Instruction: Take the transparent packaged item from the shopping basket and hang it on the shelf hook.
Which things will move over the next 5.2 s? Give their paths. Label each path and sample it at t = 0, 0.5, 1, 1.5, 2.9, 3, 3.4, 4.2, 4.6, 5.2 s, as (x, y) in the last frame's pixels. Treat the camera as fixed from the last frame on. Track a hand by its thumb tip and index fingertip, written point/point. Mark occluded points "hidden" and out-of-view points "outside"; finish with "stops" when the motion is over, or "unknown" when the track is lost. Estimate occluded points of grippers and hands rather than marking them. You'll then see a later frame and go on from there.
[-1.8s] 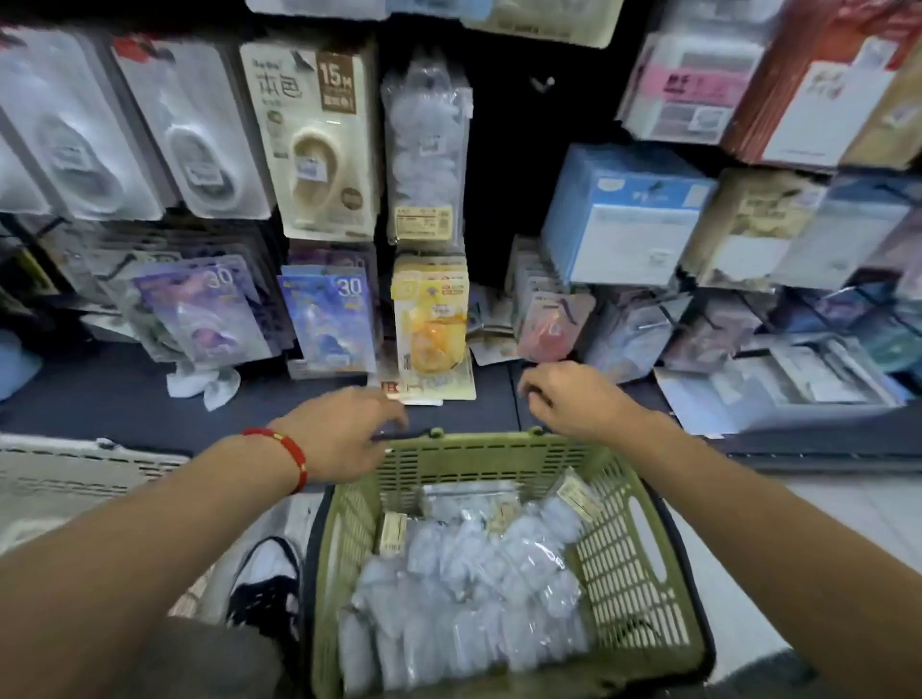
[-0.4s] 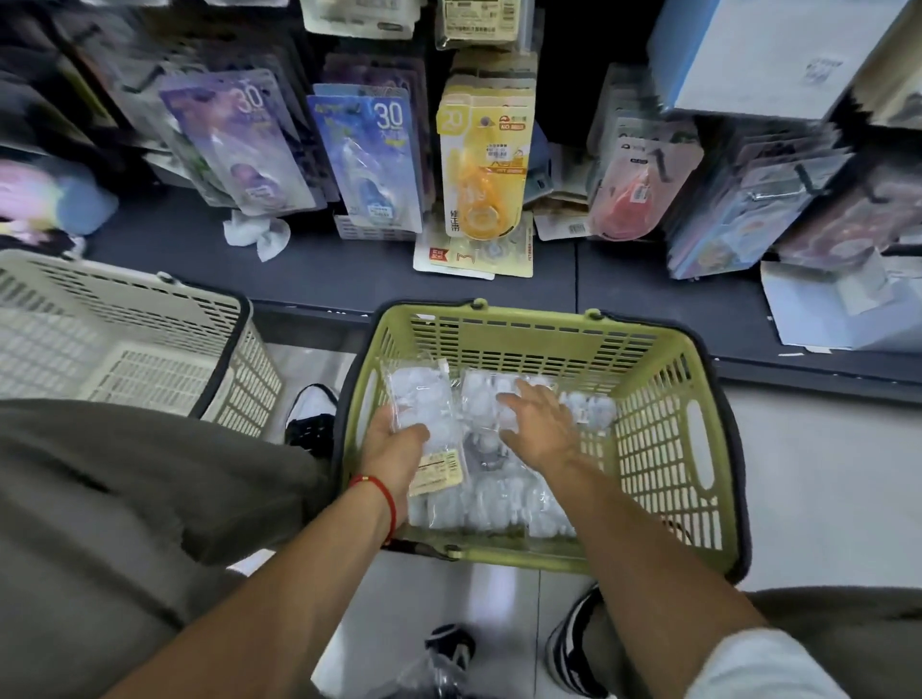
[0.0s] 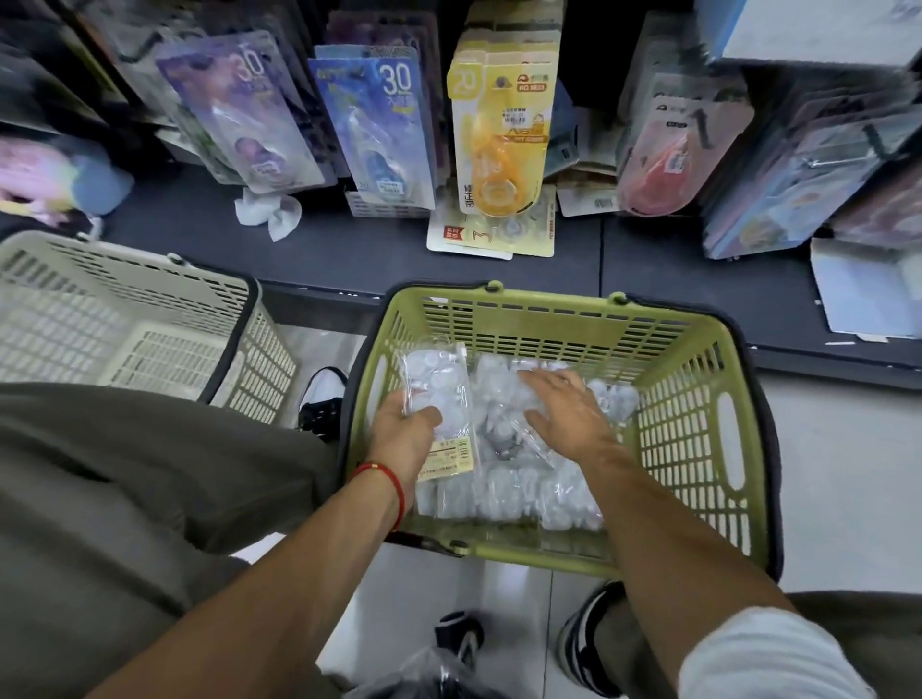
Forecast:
clear correction tape pack with yellow label: (438, 409) (452, 381) (439, 120) outside outside outside outside outside outside outside
clear correction tape pack with yellow label: hidden (540, 362) (567, 125) outside outside outside outside stops
left hand: (434, 417)/(434, 394) (476, 362)/(436, 362) (425, 91)/(402, 60) outside outside outside outside outside outside (457, 50)/outside
right hand: (529, 405)/(521, 367) (550, 367)/(538, 357) (541, 32)/(540, 53) outside outside outside outside outside outside outside

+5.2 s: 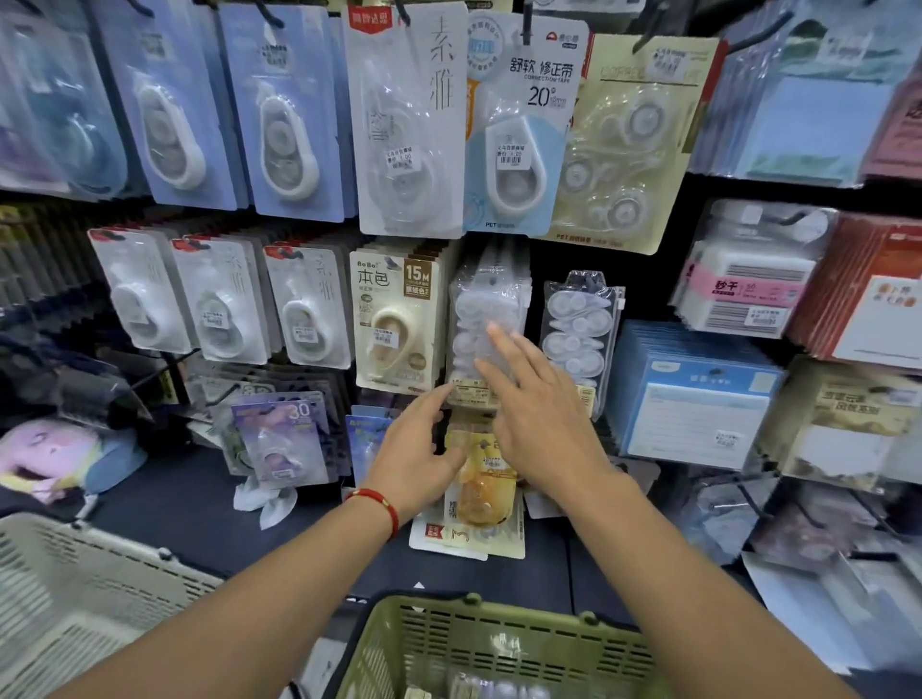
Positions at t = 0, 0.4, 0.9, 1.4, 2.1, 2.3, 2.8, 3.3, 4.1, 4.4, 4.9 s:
clear correction tape pack with yellow label: hidden hidden hidden hidden hidden hidden outside outside outside (532, 575) (603, 394)
clear correction tape pack with yellow label: hidden hidden hidden outside outside outside outside (386, 672) hidden hidden hidden
left hand: (457, 442)/(454, 374) (414, 645)/(437, 610) outside outside outside outside outside (412, 674)/(364, 651) outside/(473, 634) (529, 543)/(475, 469) (514, 387)/(449, 345)
right hand: (503, 408)/(477, 352) (561, 642)/(558, 634) outside outside outside outside outside/(582, 668) outside/(537, 682) (486, 632)/(513, 586) (538, 477)/(533, 490) (606, 320)/(607, 342)

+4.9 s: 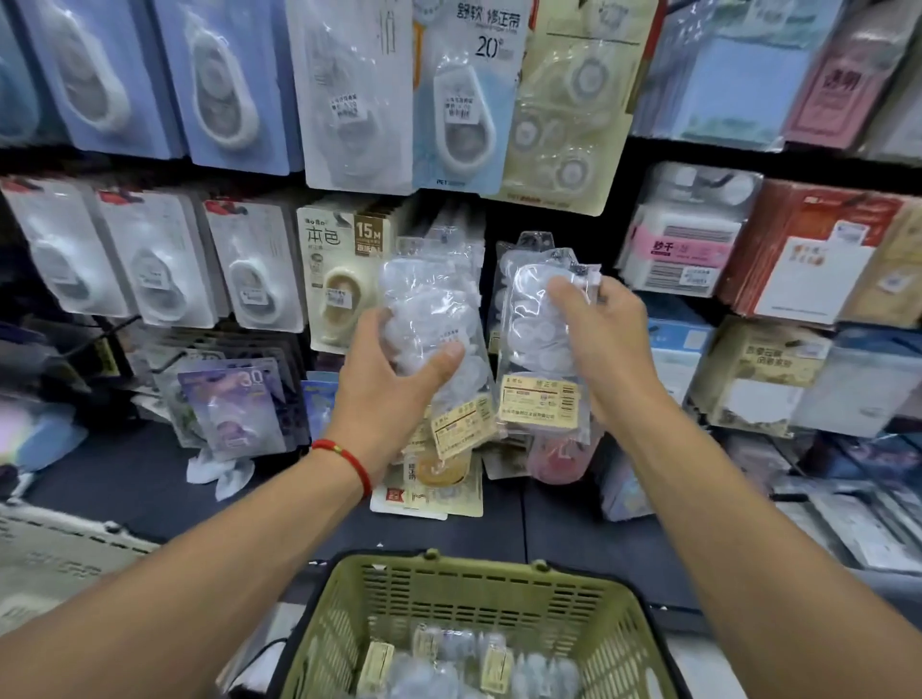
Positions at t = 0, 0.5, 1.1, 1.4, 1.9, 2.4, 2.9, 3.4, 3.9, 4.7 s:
clear correction tape pack with yellow label: (547, 346) (537, 325) (519, 294) (528, 280) hidden hidden hidden hidden hidden hidden
clear correction tape pack with yellow label: (444, 360) (424, 354) (421, 350) (428, 349) (531, 324) (533, 323) (532, 274) hidden hidden hidden
clear correction tape pack with yellow label: hidden hidden hidden hidden (411, 360) (408, 359) (463, 352) (537, 326) (537, 318) hidden
clear correction tape pack with yellow label: hidden hidden hidden hidden hidden hidden (392, 311) (406, 334) (397, 331) (528, 325)
left hand: (463, 340)/(401, 303) (434, 322)/(368, 289) (434, 323)/(382, 300) (443, 321)/(396, 307) (434, 338)/(402, 309) (429, 334)/(395, 303) (449, 335)/(411, 313) (432, 330)/(406, 315) (421, 326)/(398, 313) (482, 408)/(486, 339)
right hand: (552, 276)/(554, 298) (542, 256)/(553, 288) (515, 301)/(533, 283) (446, 327)/(461, 324) (557, 300)/(556, 319) (556, 315)/(575, 308) (487, 331)/(488, 345) (560, 304)/(558, 334) (563, 293)/(552, 310) (548, 288)/(542, 326)

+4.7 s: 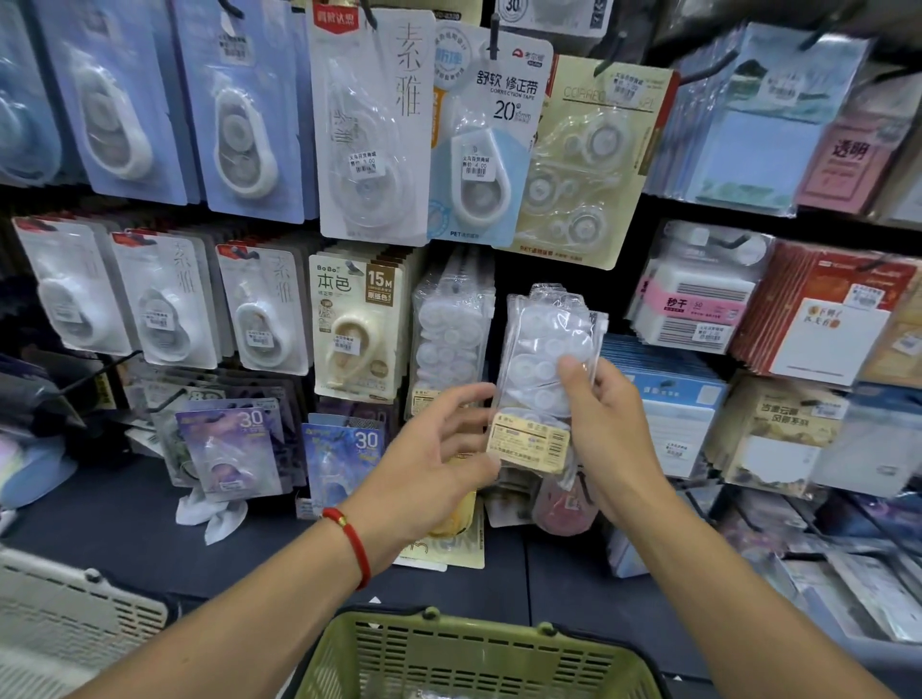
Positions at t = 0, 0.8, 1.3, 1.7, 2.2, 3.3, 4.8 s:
clear correction tape pack with yellow label: (543, 386) (540, 353) (538, 305) (528, 328) stops
left hand: (491, 467)/(496, 394) (449, 436)/(470, 367) (432, 436)/(462, 365) (374, 592)/(413, 560) outside outside outside
right hand: (561, 345)/(553, 381) (526, 429)/(519, 373) (512, 388)/(509, 338) (502, 595)/(497, 584) outside outside outside

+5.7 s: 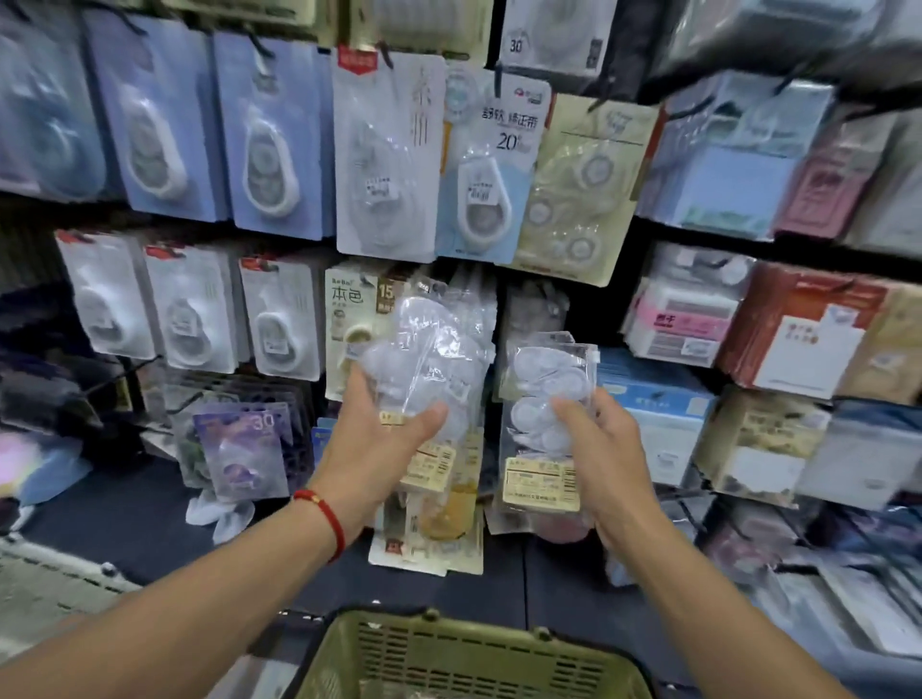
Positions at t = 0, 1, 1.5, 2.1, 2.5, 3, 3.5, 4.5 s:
clear correction tape pack with yellow label: (547, 425) (546, 390) (531, 344) hidden hidden hidden hidden hidden
clear correction tape pack with yellow label: (439, 404) (427, 393) (463, 411) (551, 392) (545, 390) (534, 340) hidden hidden
clear correction tape pack with yellow label: (415, 339) (382, 347) (420, 344) (422, 381) (419, 379) (445, 391) (540, 390) hidden
clear correction tape pack with yellow label: hidden hidden hidden hidden hidden (414, 430) (433, 438) (528, 393)
left hand: (454, 395)/(382, 336) (431, 380)/(354, 326) (477, 408)/(414, 352) (436, 377)/(397, 348) (434, 373)/(390, 344) (460, 405)/(424, 362) (442, 411)/(426, 370) (475, 455)/(469, 386)
right hand: (553, 396)/(556, 417) (560, 358)/(555, 365) (480, 388)/(471, 406) (568, 364)/(557, 386) (563, 359)/(553, 383) (497, 397)/(498, 397) (566, 372)/(556, 387) (541, 381)/(537, 409)

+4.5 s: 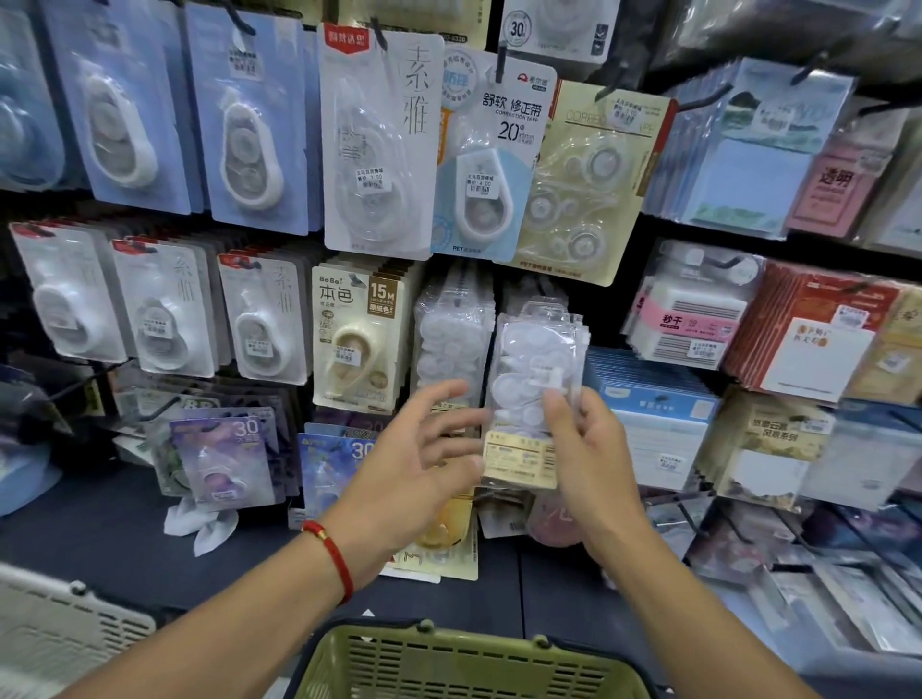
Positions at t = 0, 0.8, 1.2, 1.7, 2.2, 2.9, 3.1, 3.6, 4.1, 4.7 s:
clear correction tape pack with yellow label: (530, 399) (540, 379) (527, 336) (525, 322) (522, 341) hidden hidden hidden hidden hidden
left hand: (476, 467)/(468, 393) (453, 466)/(471, 402) (431, 460)/(460, 388) (416, 467)/(456, 405) outside outside outside outside outside outside
right hand: (544, 387)/(540, 417) (556, 417)/(576, 373) (513, 412)/(510, 353) (506, 408)/(501, 364) outside outside outside outside outside/(466, 694) outside

